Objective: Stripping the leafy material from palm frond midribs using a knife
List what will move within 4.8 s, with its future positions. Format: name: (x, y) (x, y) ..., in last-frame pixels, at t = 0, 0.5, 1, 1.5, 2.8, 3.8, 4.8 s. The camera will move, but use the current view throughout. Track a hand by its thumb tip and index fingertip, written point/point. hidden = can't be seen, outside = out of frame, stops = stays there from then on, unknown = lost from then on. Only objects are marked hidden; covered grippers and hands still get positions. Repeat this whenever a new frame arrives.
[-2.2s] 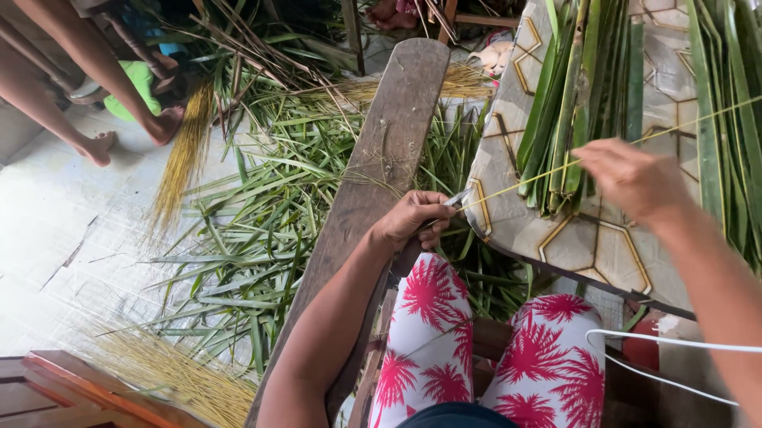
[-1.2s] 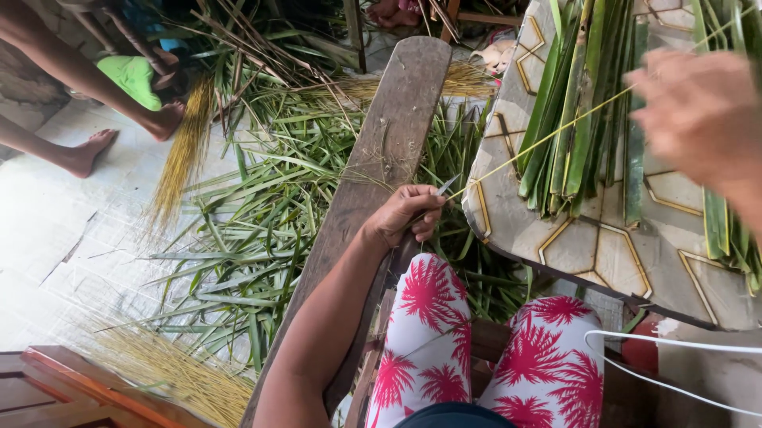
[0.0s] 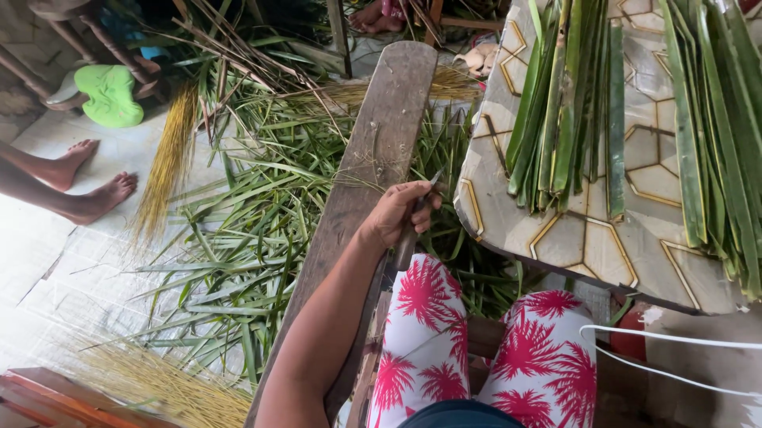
small knife with dark handle: (416, 214) (416, 214) (418, 218) (422, 215) (438, 212) (437, 212) (407, 197)
thin yellow palm midrib: hidden hidden (506, 360) (493, 258) (480, 224) (483, 225) (489, 226)
left hand: (430, 185)/(436, 189) (428, 190)/(435, 189) (435, 191)/(449, 194) (436, 188)/(445, 187) (453, 196)/(462, 188) (452, 197)/(459, 187) (425, 172)/(426, 161)

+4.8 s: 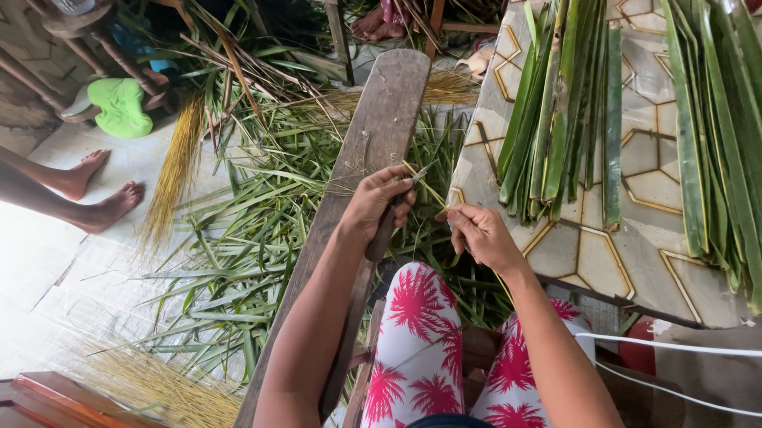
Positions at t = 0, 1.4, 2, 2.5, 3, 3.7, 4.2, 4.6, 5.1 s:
small knife with dark handle: (393, 207) (381, 195) (380, 196) (422, 215) (428, 214) (428, 212) (427, 213) (428, 213) (409, 204)
thin yellow palm midrib: (475, 237) (468, 241) (467, 239) (465, 233) (467, 232) (464, 227) (463, 226) (464, 226) (463, 233)
left hand: (411, 182)/(412, 170) (386, 172)/(387, 164) (390, 173)/(395, 164) (439, 195)/(447, 199) (444, 198)/(449, 195) (446, 197)/(452, 193) (445, 198)/(451, 196) (445, 197)/(452, 196) (425, 185)/(431, 180)
right hand: (451, 213)/(438, 221) (437, 216)/(430, 219) (442, 211)/(433, 217) (446, 206)/(442, 222) (448, 206)/(452, 233) (447, 206)/(451, 231) (447, 206)/(451, 230) (446, 206)/(447, 227) (441, 210)/(437, 221)

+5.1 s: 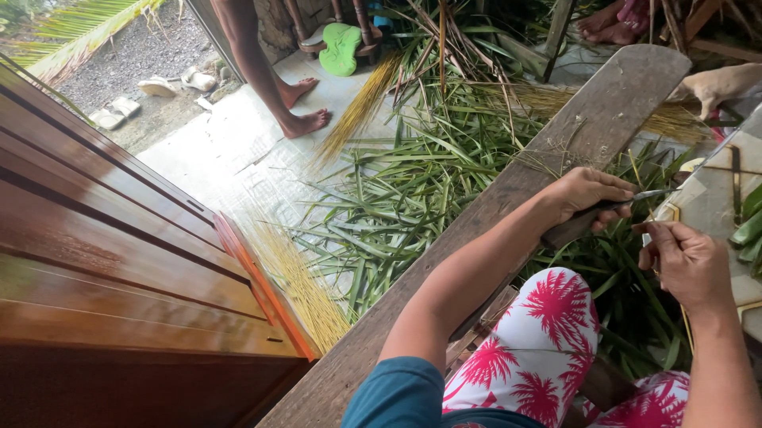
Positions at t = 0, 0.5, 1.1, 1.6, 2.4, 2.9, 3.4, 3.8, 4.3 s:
small knife with dark handle: (599, 208) (592, 201) (587, 180) (583, 178) (615, 219) (562, 177) (599, 199) (589, 191) (580, 177)
thin yellow palm midrib: (664, 257) (673, 260) (680, 268) (683, 267) (687, 260) (685, 260) (687, 261) (689, 261) (695, 259)
left hand: (631, 194)/(638, 193) (632, 187)/(638, 184) (622, 160)/(628, 151) (614, 155)/(621, 148) (649, 211)/(662, 207) (594, 149)/(601, 138) (627, 183)/(639, 176) (617, 174)/(628, 166) (600, 151)/(610, 139)
right hand: (650, 223)/(635, 233) (654, 222)/(638, 238) (657, 223)/(638, 238) (657, 222)/(640, 235) (675, 216)/(656, 229) (668, 222)/(658, 226) stops

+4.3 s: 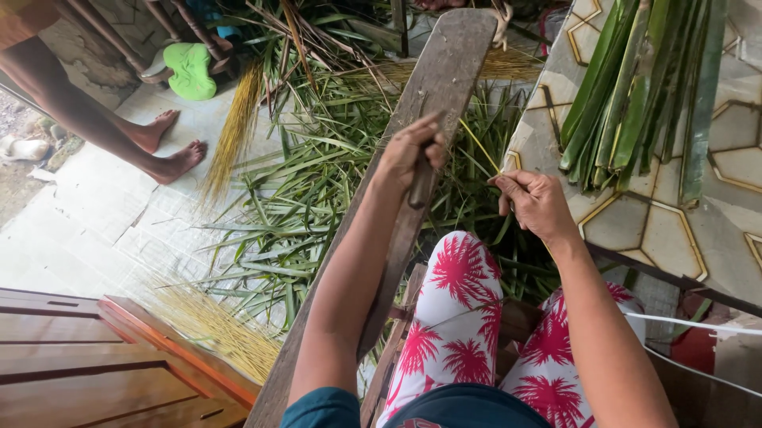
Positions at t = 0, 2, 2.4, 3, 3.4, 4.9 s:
small knife with dark handle: (427, 156) hidden (210, 353) (211, 357) (295, 209) (482, 178)
left hand: (434, 128)/(439, 114) (80, 178)/(64, 193) (220, 332)/(214, 343) (219, 349)/(211, 341) (299, 178)/(300, 175) (495, 153)/(504, 154)
right hand: (497, 179)/(490, 184) (503, 183)/(498, 192) (499, 189)/(495, 198) (501, 186)/(496, 195) (489, 242)/(484, 240) outside

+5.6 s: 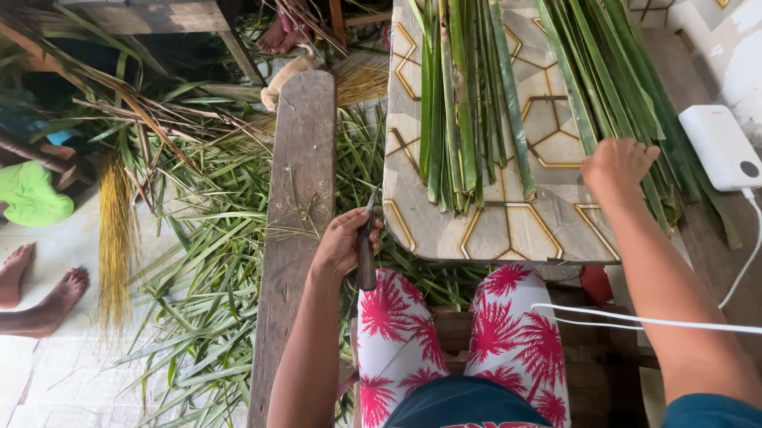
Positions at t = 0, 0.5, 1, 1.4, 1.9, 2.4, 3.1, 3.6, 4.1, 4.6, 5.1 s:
small knife with dark handle: (366, 240) (365, 243) (395, 247) (403, 247) (364, 239) (350, 231) (356, 232) (361, 229) (360, 233) stops
long green palm leaflet: hidden (613, 46) (405, 125) (352, 138) (288, 156) (283, 177) (292, 179) (288, 187) (297, 183) (301, 181) (299, 177)
left hand: (369, 214)/(370, 215) (369, 213)/(372, 216) (407, 214)/(410, 218) (419, 210)/(418, 221) (369, 206)/(369, 211) (354, 198)/(352, 206) (359, 197)/(356, 206) (365, 198)/(363, 206) (366, 198)/(364, 204) (360, 197)/(363, 197) (361, 198)/(360, 203)
right hand: (586, 162)/(604, 164) (638, 116)/(639, 115) (462, 190)/(462, 188) (433, 233)/(432, 229) (510, 191)/(490, 193) (694, 277)/(690, 271) (418, 234)/(417, 229) (422, 222)/(423, 213) (407, 233)/(411, 224) (405, 223)/(398, 223) (398, 224)/(399, 217)

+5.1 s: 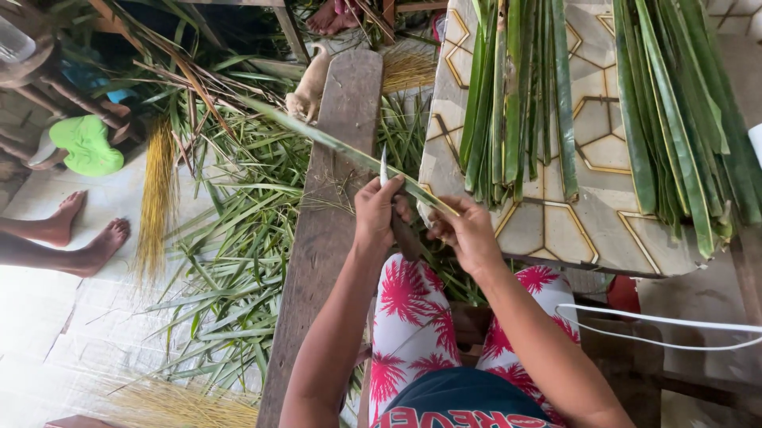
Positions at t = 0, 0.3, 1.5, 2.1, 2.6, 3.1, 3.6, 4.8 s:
small knife with dark handle: (392, 210) (392, 215) (391, 223) (397, 230) (401, 230) (394, 229) (369, 214) (377, 217)
long green palm leaflet: (345, 150) (318, 148) (337, 133) (352, 124) (349, 127) (354, 128) (346, 129) (347, 123)
left hand: (402, 179)/(400, 183) (400, 183)/(397, 191) (402, 178)/(403, 190) (415, 212)/(424, 200) (417, 212)/(426, 199) (412, 206)/(417, 197) (378, 191)/(381, 183) (387, 196)/(390, 189)
right hand: (437, 208)/(439, 201) (444, 226)/(447, 187) (444, 208)/(441, 212) (447, 193)/(450, 192) (438, 202)/(442, 194) (427, 212)/(428, 207) (419, 237)/(420, 237) (394, 207)/(405, 201)

